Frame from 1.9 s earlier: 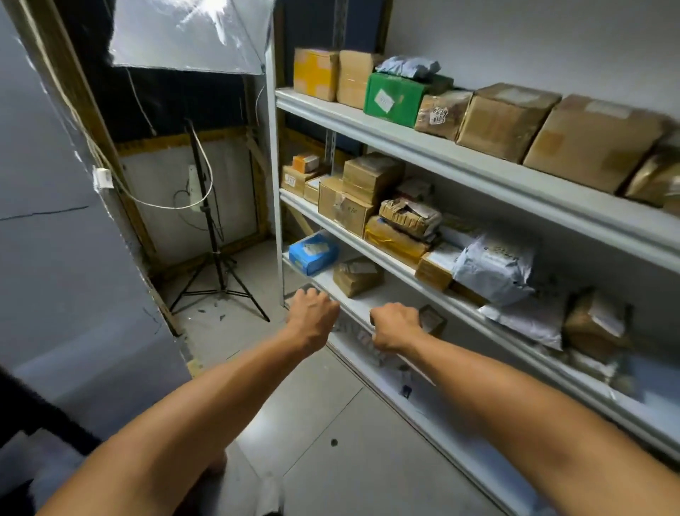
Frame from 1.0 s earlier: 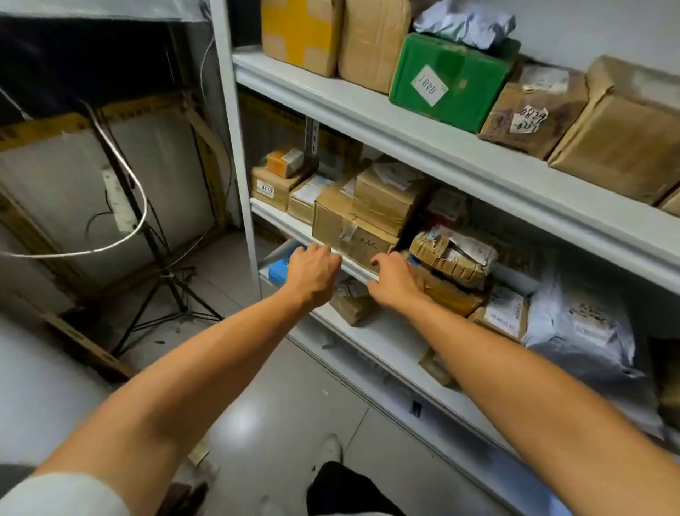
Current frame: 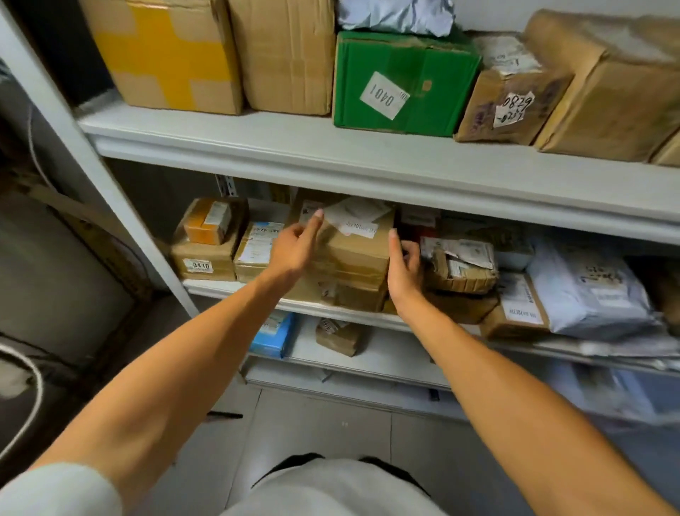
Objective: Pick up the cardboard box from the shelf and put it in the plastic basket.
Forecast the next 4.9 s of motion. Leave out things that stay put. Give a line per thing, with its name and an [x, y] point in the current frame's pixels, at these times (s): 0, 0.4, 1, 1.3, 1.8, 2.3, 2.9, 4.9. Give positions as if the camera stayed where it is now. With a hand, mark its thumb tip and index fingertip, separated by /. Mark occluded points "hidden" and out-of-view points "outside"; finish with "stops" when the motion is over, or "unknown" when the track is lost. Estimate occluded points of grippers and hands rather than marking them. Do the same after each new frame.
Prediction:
brown cardboard box with tilted white labels: [352, 243] [354, 263] [428, 362] [506, 439] outside outside outside hidden
left hand: [319, 212]/[323, 233] [325, 247]/[321, 260] [403, 348]/[402, 316] [497, 415]/[493, 382] outside outside unknown
right hand: [396, 236]/[390, 247] [379, 269]/[374, 268] [461, 366]/[463, 371] [557, 463]/[545, 465] outside outside unknown

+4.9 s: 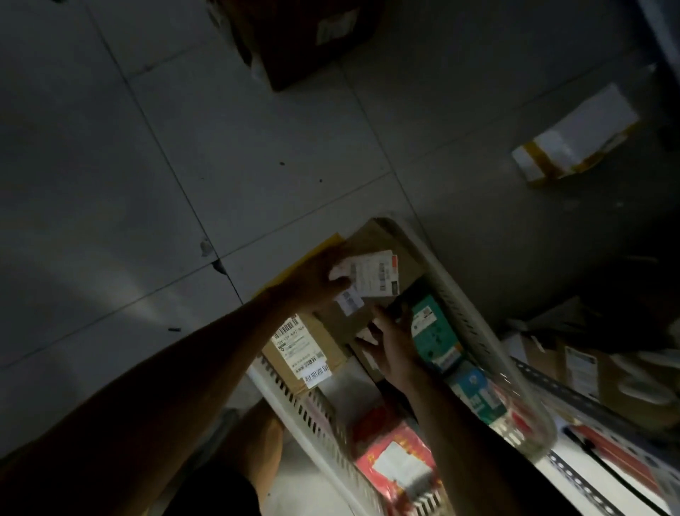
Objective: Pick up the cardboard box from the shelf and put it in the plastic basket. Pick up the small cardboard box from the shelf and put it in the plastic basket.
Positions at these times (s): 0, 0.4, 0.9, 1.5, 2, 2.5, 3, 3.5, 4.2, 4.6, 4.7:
left hand: [352, 281]/[355, 246] [329, 321]/[348, 291] [359, 376]/[375, 354] outside unknown
right hand: [368, 304]/[389, 295] [347, 314]/[369, 289] [415, 385]/[409, 369] outside outside unknown

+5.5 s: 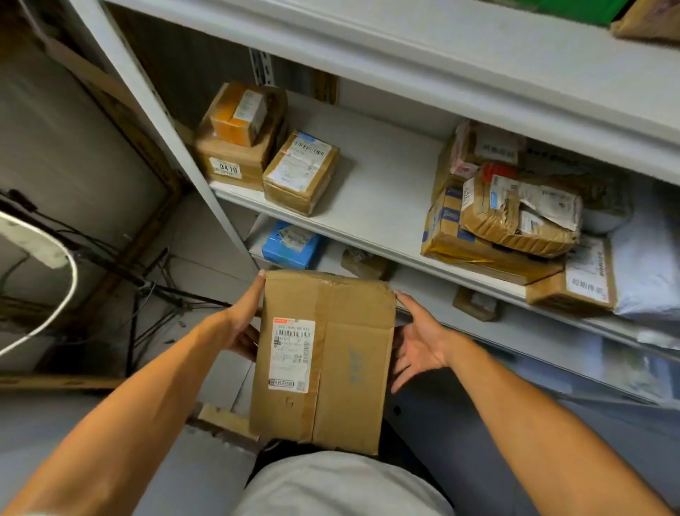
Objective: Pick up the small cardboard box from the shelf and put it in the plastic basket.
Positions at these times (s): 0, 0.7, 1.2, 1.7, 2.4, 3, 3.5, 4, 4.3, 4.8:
large taped cardboard box: [323, 360] [281, 336] [281, 354] [284, 348] [234, 369] [261, 351] [264, 364] [250, 337] [244, 320] [288, 245]
left hand: [265, 268]/[267, 315] [200, 304]/[220, 349] [227, 374]/[224, 358] [243, 351]/[237, 347] [139, 340]/[152, 341] [139, 333]/[193, 338] [195, 362]/[199, 370] [210, 366]/[210, 358] [202, 361]/[201, 346] [225, 267]/[225, 241]
right hand: [388, 291]/[382, 332] [322, 289]/[329, 289] [324, 345]/[330, 309] [313, 306]/[320, 314] [262, 365]/[289, 326] [309, 282]/[297, 307] [298, 326]/[308, 331] [305, 365]/[304, 296] [305, 371]/[312, 285] [342, 348]/[370, 250]

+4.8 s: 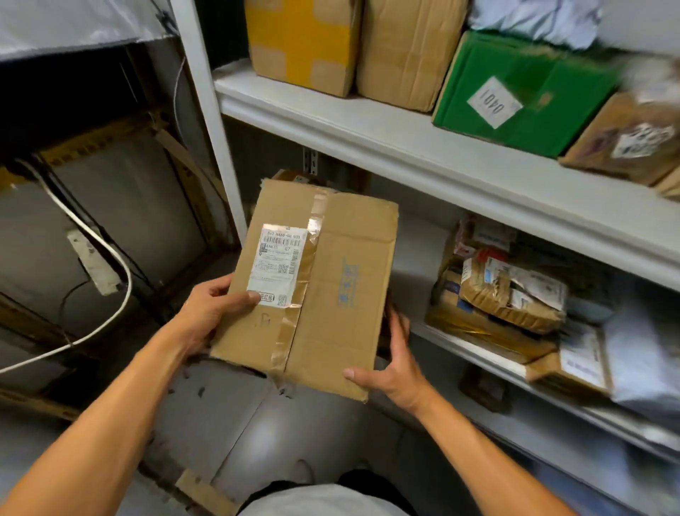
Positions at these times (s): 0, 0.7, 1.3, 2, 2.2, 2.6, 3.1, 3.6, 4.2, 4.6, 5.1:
large taped cardboard box: [310, 285] [389, 267] [386, 269] [404, 257] [402, 265] stops
torn crumpled cardboard parcel: [513, 293] [513, 293] [513, 293] [515, 293] [508, 292] [513, 292] [496, 285] [459, 301] [485, 288] [437, 251] [399, 241]
left hand: [258, 297]/[261, 278] [354, 242]/[351, 220] [348, 246]/[344, 225] [442, 267]/[439, 243] [496, 270]/[491, 267] [493, 281]/[494, 246] [476, 251]/[464, 251] [457, 289]/[454, 300] [486, 283]/[467, 247] [410, 237]/[398, 221] [416, 254]/[401, 220]
right hand: [344, 376]/[376, 299] [388, 346]/[434, 279] [391, 316]/[438, 267] [485, 288]/[492, 280] [545, 290]/[581, 295] [545, 306]/[570, 316] [494, 318]/[549, 296] [442, 351]/[467, 311] [537, 309]/[498, 311] [460, 275]/[459, 285] [424, 288]/[434, 266]

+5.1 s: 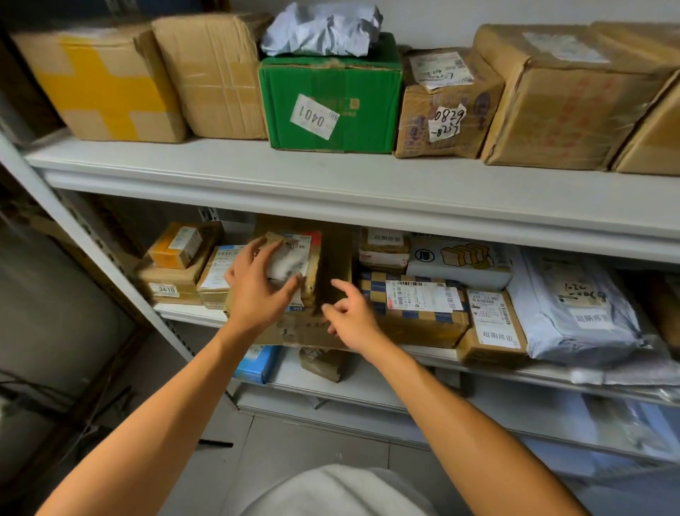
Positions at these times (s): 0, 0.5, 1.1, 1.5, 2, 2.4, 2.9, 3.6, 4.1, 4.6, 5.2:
small flat cardboard box with white label: [385, 240] [385, 240] [392, 239] [394, 246] [400, 254] [398, 281] [406, 301] [475, 385] outside outside hidden
left hand: [301, 275]/[281, 245] [374, 260]/[369, 250] [391, 245]/[385, 244] [387, 225]/[379, 222] [380, 246]/[369, 234] [375, 294]/[371, 267] [391, 295]/[383, 257] [465, 365]/[479, 344] outside outside unknown
right hand: [325, 306]/[333, 280] [383, 272]/[407, 242] [386, 259]/[398, 247] [396, 256]/[409, 255] [430, 247]/[417, 252] [403, 284]/[394, 280] [405, 309]/[414, 294] [480, 388]/[493, 390] outside outside unknown

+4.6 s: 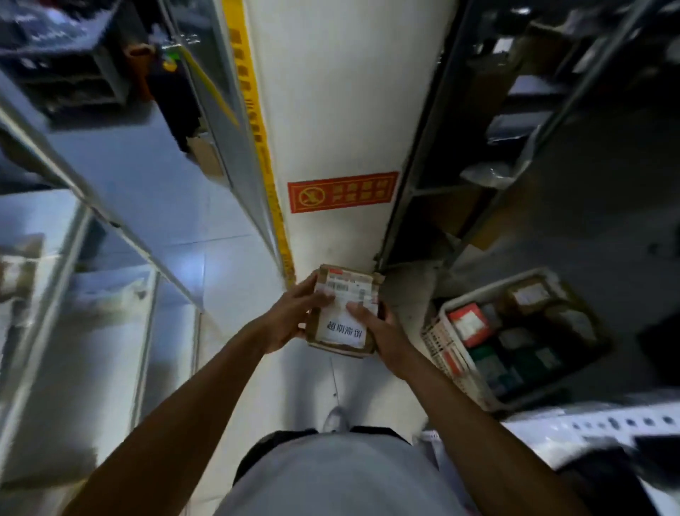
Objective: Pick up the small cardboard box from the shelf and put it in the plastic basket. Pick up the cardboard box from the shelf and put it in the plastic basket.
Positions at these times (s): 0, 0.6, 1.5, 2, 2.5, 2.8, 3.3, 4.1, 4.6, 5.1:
small flat cardboard box with white label: [344, 311] [471, 288] [546, 267] [512, 297] [492, 309] [490, 307] [490, 307] hidden hidden hidden
left hand: [332, 294]/[336, 275] [473, 264]/[480, 261] [547, 255]/[554, 253] [514, 292]/[514, 291] [493, 303]/[488, 296] [497, 296]/[496, 296] [514, 250]/[517, 249] [307, 226]/[308, 221] [159, 346]/[150, 342] outside
right hand: [347, 307]/[344, 301] [475, 282]/[474, 286] [553, 262]/[551, 275] [512, 297]/[521, 308] [484, 316]/[495, 322] [497, 313]/[497, 313] [543, 279]/[539, 279] [346, 221]/[340, 217] [196, 287]/[182, 292] [60, 464]/[40, 478]

